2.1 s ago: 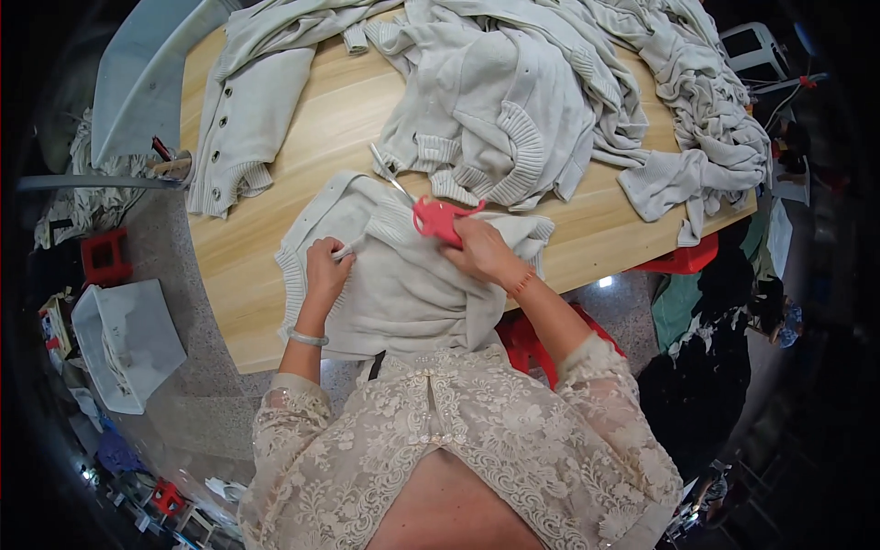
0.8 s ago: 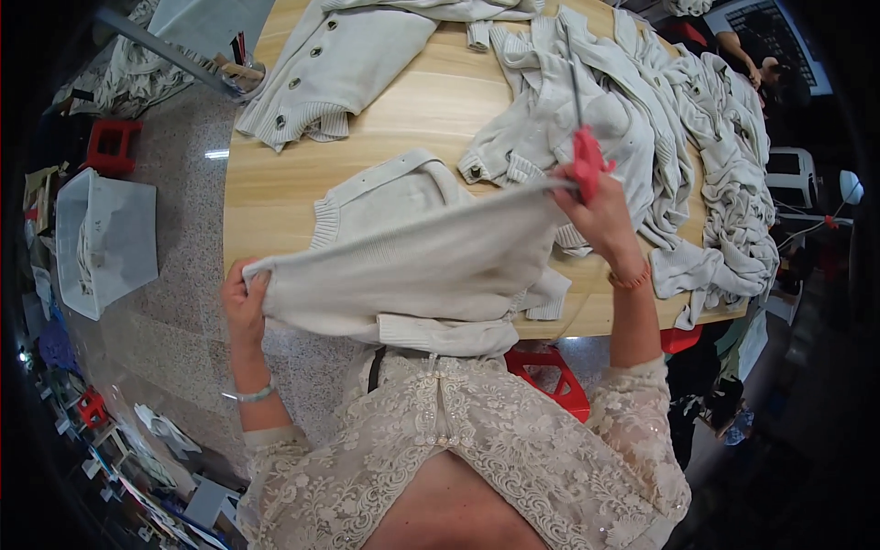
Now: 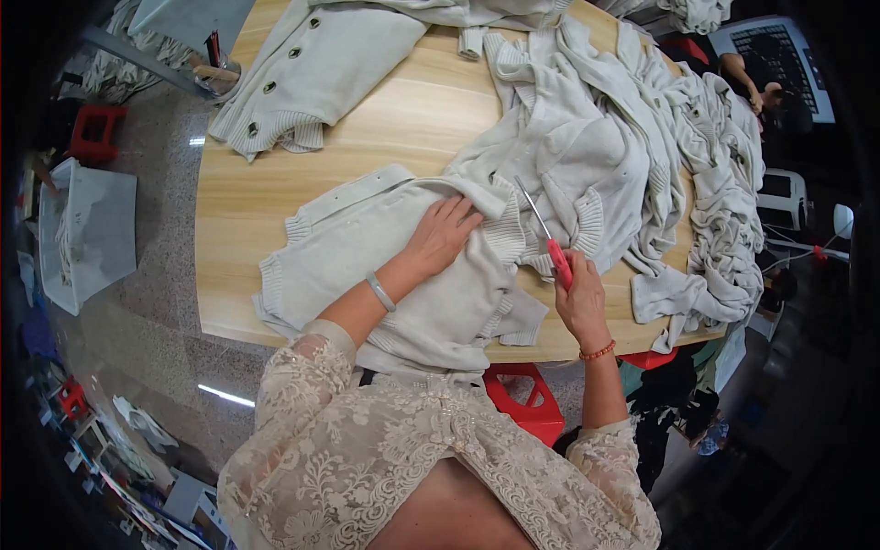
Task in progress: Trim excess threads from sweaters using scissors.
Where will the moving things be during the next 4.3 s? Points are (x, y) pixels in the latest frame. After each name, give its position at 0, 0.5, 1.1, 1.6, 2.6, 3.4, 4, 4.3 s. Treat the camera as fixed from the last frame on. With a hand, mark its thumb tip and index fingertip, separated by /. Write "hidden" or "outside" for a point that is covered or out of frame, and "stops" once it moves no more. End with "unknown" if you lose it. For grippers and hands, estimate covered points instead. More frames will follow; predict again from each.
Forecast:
red air blow gun with metal nozzle: (560, 261) (556, 261) (436, 258) (476, 250) (420, 274) (400, 304) (452, 311) (459, 312)
light gray buttoned knit sweater: (392, 275) (412, 260) (389, 263) (389, 263) (389, 263) (389, 263) (391, 255) (385, 269)
left hand: (466, 235)/(479, 215) (501, 221)/(508, 181) (502, 219)/(510, 181) (508, 218)/(514, 179) (392, 264)/(376, 229) (373, 262)/(366, 230) (299, 286)/(285, 266) (303, 254)/(284, 234)
right hand: (560, 272)/(565, 255) (559, 274)/(564, 259) (456, 273)/(459, 248) (481, 271)/(490, 249) (424, 291)/(430, 272) (408, 323)/(419, 307) (458, 329)/(459, 310) (462, 327)/(463, 309)

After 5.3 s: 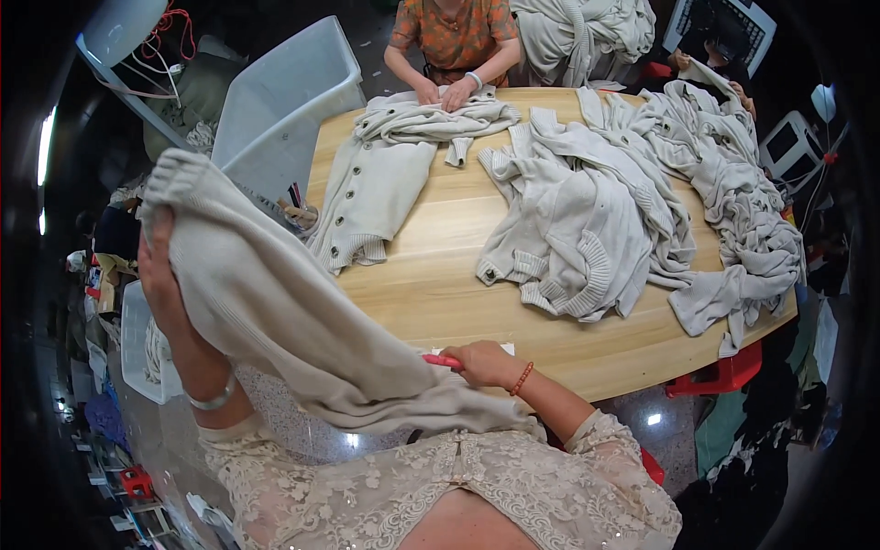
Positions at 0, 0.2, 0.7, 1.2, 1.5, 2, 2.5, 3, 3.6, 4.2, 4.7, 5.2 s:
red air blow gun with metal nozzle: (443, 362) (474, 362) (596, 342) (641, 326) (665, 269) (583, 259) (600, 305) (734, 163) (648, 193) (655, 330) (530, 387) (477, 383)
light gray buttoned knit sweater: (289, 309) (272, 270) (363, 226) stops
light gray buttoned knit sweater: (564, 234) (564, 234) (564, 234) (579, 239) (598, 230) (547, 291) (534, 288) (473, 220) (477, 276) (508, 276) (488, 298) (492, 293)
left hand: (156, 213)/(171, 202) (165, 124)/(184, 122) (535, 220)/(536, 207) (596, 246)/(589, 241) (597, 240)/(602, 233) (445, 454)/(459, 433) (353, 312)/(353, 299) (119, 221)/(120, 202) (151, 218)/(149, 191) (380, 339)/(386, 333) (407, 369)/(407, 359) (410, 369)/(410, 360)
right hand: (455, 368)/(447, 358) (485, 369)/(478, 361) (599, 348)/(602, 336) (633, 327)/(635, 338) (652, 276)/(649, 285) (558, 283)/(585, 277) (583, 321)/(585, 317) (690, 175)/(682, 165) (622, 244)/(612, 228) (660, 346)/(657, 340) (542, 390)/(537, 371) (480, 398)/(487, 385)

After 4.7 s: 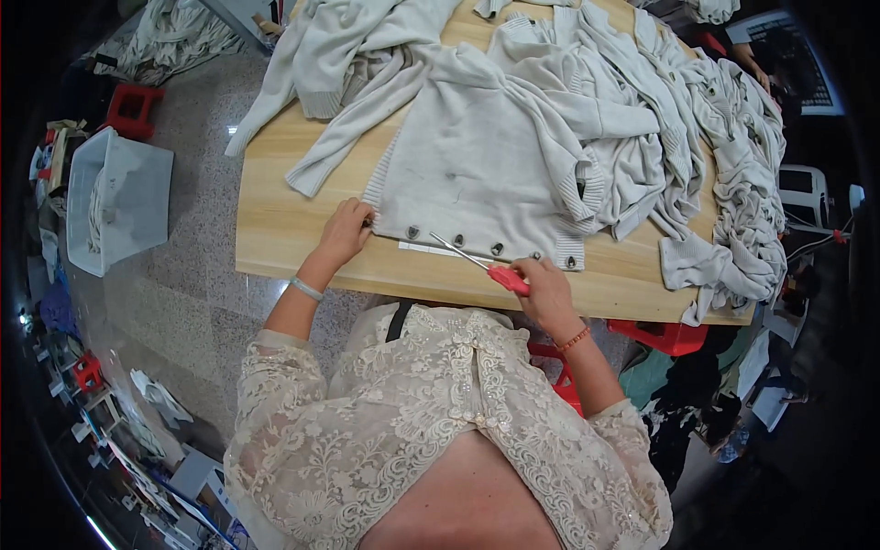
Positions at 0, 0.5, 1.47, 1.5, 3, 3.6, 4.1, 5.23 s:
red air blow gun with metal nozzle: (507, 279) (448, 260) (520, 302) (522, 302) (583, 324) (582, 320) (586, 316) (607, 312)
left hand: (367, 229)/(369, 217) (370, 230)/(373, 218) (458, 251)/(463, 234) (459, 251)/(464, 235) (520, 271)/(520, 274) (503, 312)/(498, 314) (523, 265)/(526, 250) (550, 269)/(552, 253)
right hand: (519, 287)/(520, 263) (448, 279)/(458, 264) (513, 314)/(524, 305) (514, 314)/(526, 306) (579, 330)/(583, 325) (579, 327)/(583, 322) (581, 325)/(586, 317) (601, 322)/(606, 320)

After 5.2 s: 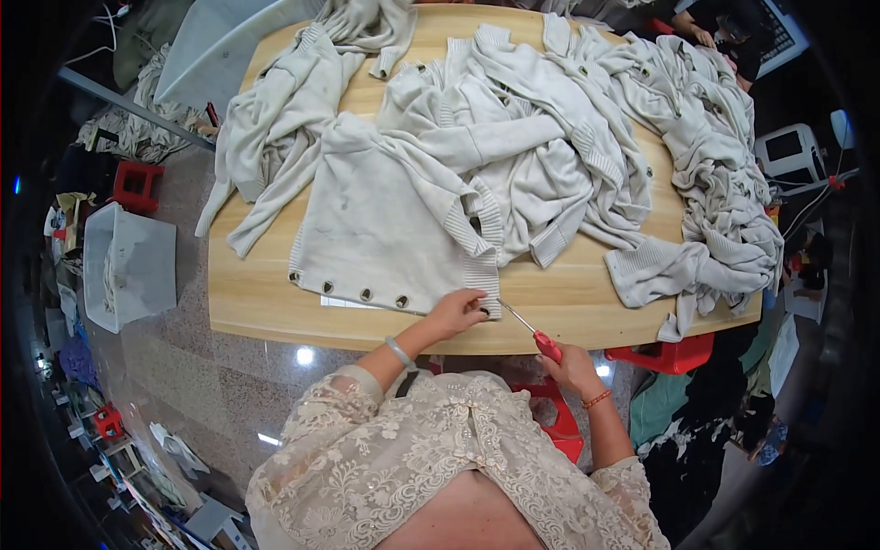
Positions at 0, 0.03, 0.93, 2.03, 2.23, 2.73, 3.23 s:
red air blow gun with metal nozzle: (547, 346) (546, 343) (494, 192) (413, 311) (399, 332) (438, 117) (496, 121)
light gray buttoned knit sweater: (392, 220) (388, 217) (383, 244) (404, 249) (394, 261) (401, 269) (389, 252)
left hand: (476, 311)/(478, 294) (472, 307)/(472, 288) (349, 353)/(345, 350) (389, 221)/(381, 213) (338, 283)/(328, 276) (333, 285)/(335, 287) (285, 239)/(292, 242)
right hand: (539, 358)/(550, 355) (539, 355)/(550, 351) (478, 207)/(486, 207) (421, 343)/(418, 319) (409, 355)/(409, 340) (418, 135)/(438, 134) (474, 150)/(477, 146)

